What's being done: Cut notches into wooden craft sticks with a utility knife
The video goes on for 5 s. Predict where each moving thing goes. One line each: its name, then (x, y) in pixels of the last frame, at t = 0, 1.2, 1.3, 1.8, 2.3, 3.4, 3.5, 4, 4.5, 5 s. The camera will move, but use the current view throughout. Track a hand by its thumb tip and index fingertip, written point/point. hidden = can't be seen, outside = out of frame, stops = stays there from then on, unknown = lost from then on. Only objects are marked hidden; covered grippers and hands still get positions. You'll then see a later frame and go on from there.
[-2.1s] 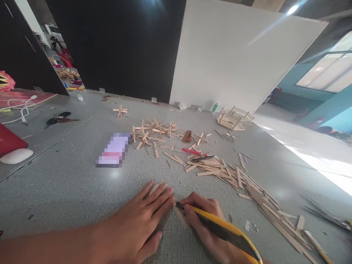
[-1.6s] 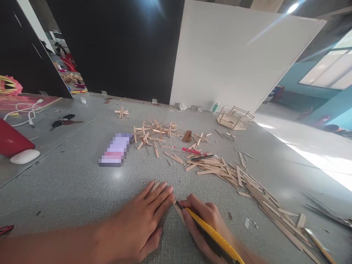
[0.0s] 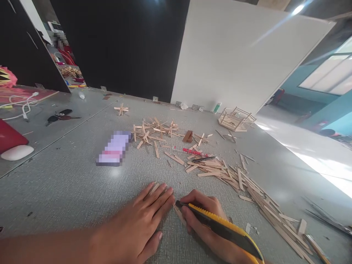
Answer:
yellow and black utility knife: (221, 227) (221, 227) (220, 227) (219, 235) (217, 243) (220, 233) (220, 232) (219, 230) (220, 228) (218, 233)
left hand: (155, 231)/(177, 201) (154, 231)/(178, 201) (155, 230)/(178, 200) (156, 232)/(174, 202) (156, 227)/(171, 197) (157, 227)/(173, 198) (156, 228)/(173, 198) (155, 227)/(173, 198) (155, 226)/(178, 201) (161, 238)/(175, 200)
right hand: (182, 207)/(183, 212) (183, 207)/(183, 212) (183, 207)/(182, 211) (182, 209)/(183, 217) (184, 214)/(185, 222) (184, 210)/(183, 215) (184, 210)/(184, 216) (186, 209)/(182, 213) (184, 207)/(181, 213) (180, 208)/(182, 218)

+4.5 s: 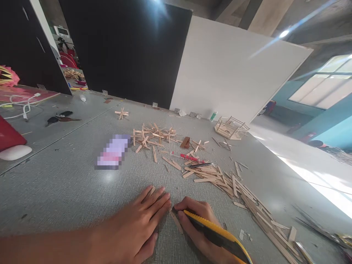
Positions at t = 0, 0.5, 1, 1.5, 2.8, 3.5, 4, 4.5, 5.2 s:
yellow and black utility knife: (215, 232) (212, 238) (221, 236) (218, 232) (218, 237) (215, 228) (214, 227) (215, 232) (213, 228)
wooden craft stick: (175, 219) (174, 217) (175, 220) (175, 219) (175, 218) (176, 219) (175, 218) (173, 212) (174, 215)
left hand: (151, 232)/(174, 206) (157, 244)/(171, 205) (155, 245)/(173, 205) (154, 246)/(173, 207) (155, 246)/(171, 205) (155, 248)/(172, 207) (153, 248)/(172, 206) (151, 236)/(170, 201) (150, 235)/(174, 201)
right hand: (181, 211)/(177, 217) (176, 213)/(178, 223) (182, 212)/(186, 228) (179, 209)/(180, 220) (180, 211)/(184, 223) (179, 209)/(180, 214) (182, 210)/(177, 215) (183, 214)/(182, 214) (183, 211)/(177, 211)

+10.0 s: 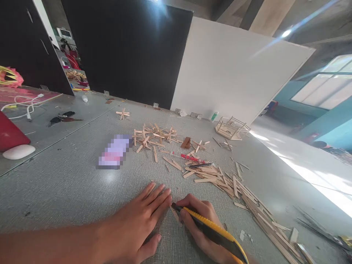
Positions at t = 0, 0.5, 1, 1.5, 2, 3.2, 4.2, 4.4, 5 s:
yellow and black utility knife: (212, 230) (212, 230) (208, 236) (209, 238) (213, 234) (210, 239) (210, 231) (209, 234) (212, 232)
right hand: (180, 209)/(178, 213) (180, 210)/(178, 214) (180, 213)/(177, 216) (181, 213)/(182, 220) (183, 212)/(180, 215) (179, 214)/(179, 221) (180, 209)/(177, 213) stops

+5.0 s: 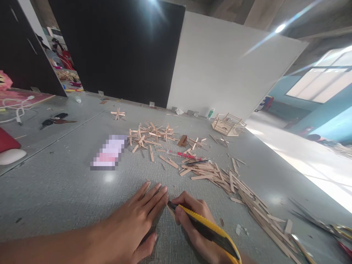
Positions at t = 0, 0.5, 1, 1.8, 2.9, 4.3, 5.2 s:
yellow and black utility knife: (207, 228) (207, 227) (203, 235) (206, 230) (208, 229) (210, 228) (207, 231)
right hand: (176, 206)/(174, 212) (176, 207)/(175, 213) (175, 213)/(174, 217) (176, 208)/(174, 212) (180, 208)/(178, 214) (180, 208)/(179, 214) (178, 214)/(178, 216)

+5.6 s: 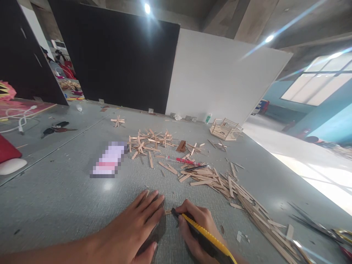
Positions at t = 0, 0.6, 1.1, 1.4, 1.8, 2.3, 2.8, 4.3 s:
wooden craft stick: (168, 213) (168, 213) (168, 215) (168, 216) (168, 215) (168, 214) (169, 216) (174, 221)
left hand: (147, 243)/(168, 213) (148, 243)/(168, 213) (147, 240)/(168, 218) (150, 244)/(168, 232) (152, 242)/(168, 227) (160, 246)/(160, 241) (159, 246)/(157, 240) (151, 247)/(177, 223)

